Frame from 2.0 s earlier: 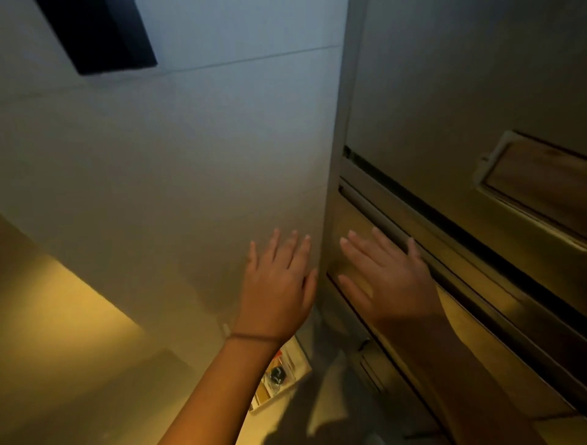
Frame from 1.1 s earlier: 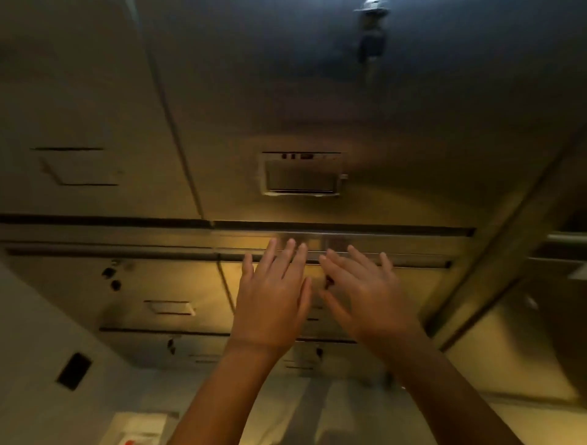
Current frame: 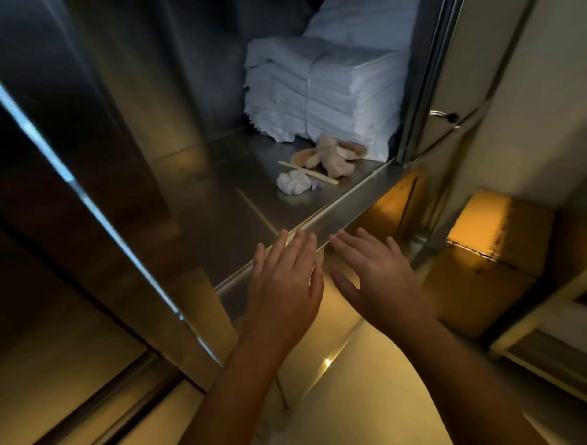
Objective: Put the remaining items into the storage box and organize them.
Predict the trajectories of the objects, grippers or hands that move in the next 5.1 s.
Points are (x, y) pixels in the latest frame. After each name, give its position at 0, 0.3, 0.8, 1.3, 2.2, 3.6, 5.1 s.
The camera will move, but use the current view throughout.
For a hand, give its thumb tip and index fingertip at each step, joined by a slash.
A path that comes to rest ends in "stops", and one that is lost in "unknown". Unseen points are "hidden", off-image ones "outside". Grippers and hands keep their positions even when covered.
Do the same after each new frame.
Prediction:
white fabric scrunchie: (293, 183) (293, 183) (293, 183) (293, 183) (289, 201) (292, 225) outside
slim purple hair clip: (316, 184) (316, 184) (316, 184) (316, 184) (302, 188) (296, 203) outside
left hand: (317, 270)/(311, 244) (336, 240)/(331, 219) (328, 195)/(318, 172) (308, 185)/(297, 162) (311, 206)/(292, 186) (308, 234)/(299, 197) outside
right hand: (326, 267)/(325, 229) (342, 234)/(342, 203) (341, 201)/(335, 179) (316, 190)/(307, 174) (321, 206)/(311, 192) (324, 219)/(307, 202) outside

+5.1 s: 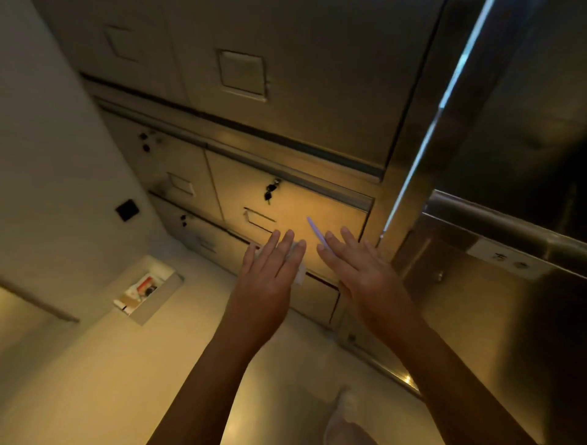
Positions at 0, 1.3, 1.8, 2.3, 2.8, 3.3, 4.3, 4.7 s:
white fabric scrunchie: (295, 269) (63, 191) outside outside (62, 223) (104, 264) (127, 288) (129, 294)
slim purple hair clip: (318, 234) (74, 160) outside outside (56, 202) (100, 254) (131, 280) (134, 288)
left hand: (276, 284)/(294, 243) (72, 218)/(65, 178) outside outside (64, 236)/(52, 218) (101, 274)/(98, 258) (126, 290)/(117, 280) (132, 298)/(122, 288)
right hand: (342, 283)/(327, 248) (121, 189)/(88, 170) (24, 167)/outside (28, 172)/(1, 160) (84, 215)/(64, 206) (129, 263)/(109, 257) (142, 285)/(129, 281) (144, 294)/(132, 289)

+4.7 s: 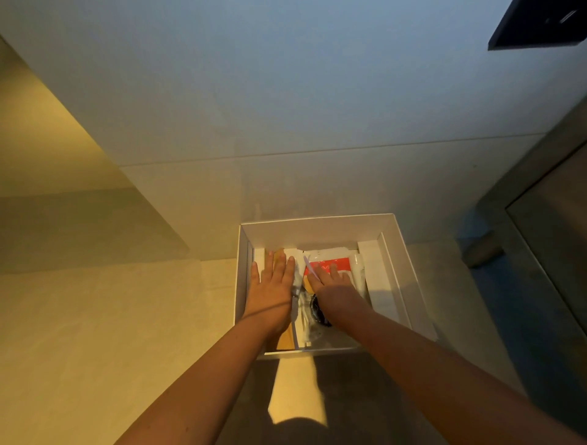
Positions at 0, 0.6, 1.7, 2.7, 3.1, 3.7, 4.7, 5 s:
slim purple hair clip: (311, 267) (313, 271) (484, 168) (484, 168) hidden hidden hidden hidden
left hand: (291, 288)/(292, 250) (302, 283)/(291, 252) outside unknown
right hand: (316, 301)/(306, 264) (324, 299)/(316, 262) (486, 13)/outside unknown

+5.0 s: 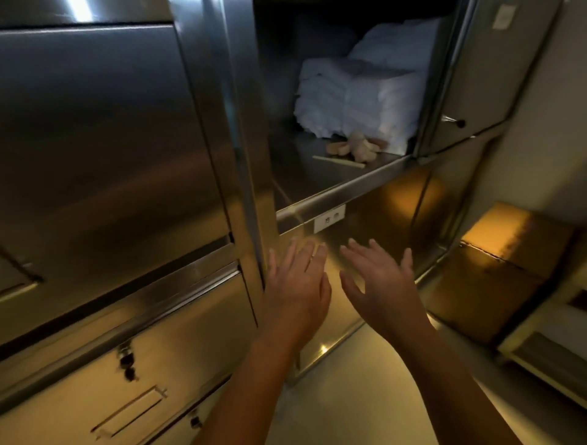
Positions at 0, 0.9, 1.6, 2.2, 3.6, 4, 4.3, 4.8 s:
cream plastic comb: (339, 161) (339, 161) (339, 161) (339, 161) (349, 177) (351, 180) stops
beige plush rabbit: (359, 148) (359, 148) (359, 148) (359, 148) (372, 156) (372, 160) stops
left hand: (324, 264)/(325, 229) (401, 185)/(401, 166) (398, 162)/(395, 148) (365, 156)/(357, 140) (367, 185)/(363, 166) (374, 203)/(371, 182) stops
right hand: (337, 267)/(338, 238) (408, 189)/(409, 168) (409, 161)/(407, 147) (365, 149)/(362, 141) (374, 171)/(363, 155) (377, 180)/(368, 162) (378, 178)/(370, 163) (385, 182)/(370, 155)

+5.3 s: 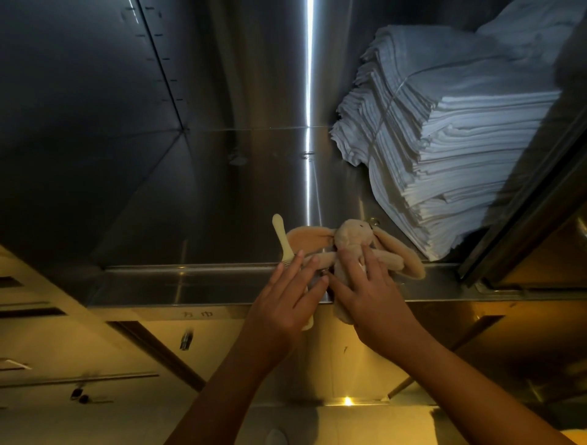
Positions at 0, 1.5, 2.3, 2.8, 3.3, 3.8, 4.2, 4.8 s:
cream plastic comb: (291, 262) (23, 414) hidden outside outside outside outside outside
beige plush rabbit: (354, 261) (140, 338) outside outside outside outside outside outside
left hand: (311, 298)/(322, 275) (72, 444)/(77, 391) unknown
right hand: (351, 325)/(332, 276) (145, 394)/(134, 370) outside outside outside outside outside outside

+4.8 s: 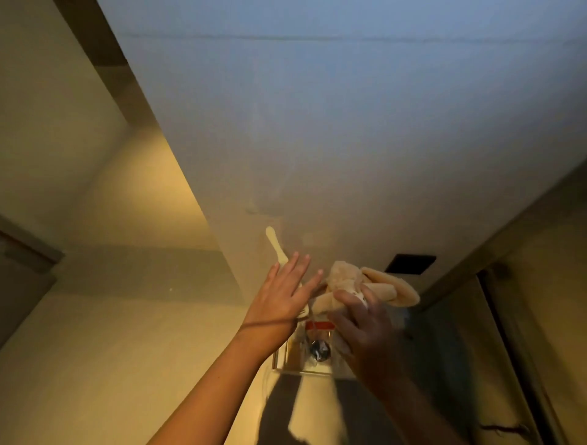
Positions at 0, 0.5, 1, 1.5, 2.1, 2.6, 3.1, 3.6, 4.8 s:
cream plastic comb: (284, 262) (293, 314) (300, 319) (309, 327) (307, 333) (305, 342) stops
beige plush rabbit: (350, 295) (327, 316) (328, 326) (332, 331) (332, 331) (331, 336) stops
left hand: (285, 312)/(312, 272) (293, 336)/(308, 325) (297, 341)/(316, 331) (307, 340)/(328, 337) (304, 347)/(325, 341) (305, 354)/(317, 329) (289, 342)/(296, 322) (274, 337)/(275, 329) (265, 334)/(273, 331)
right hand: (329, 326)/(332, 313) (318, 338)/(318, 326) (324, 347)/(319, 333) (330, 356)/(322, 332) (327, 355)/(322, 331) (328, 357)/(327, 331) (346, 349)/(340, 330) (375, 358)/(359, 339) (366, 351)/(357, 345)

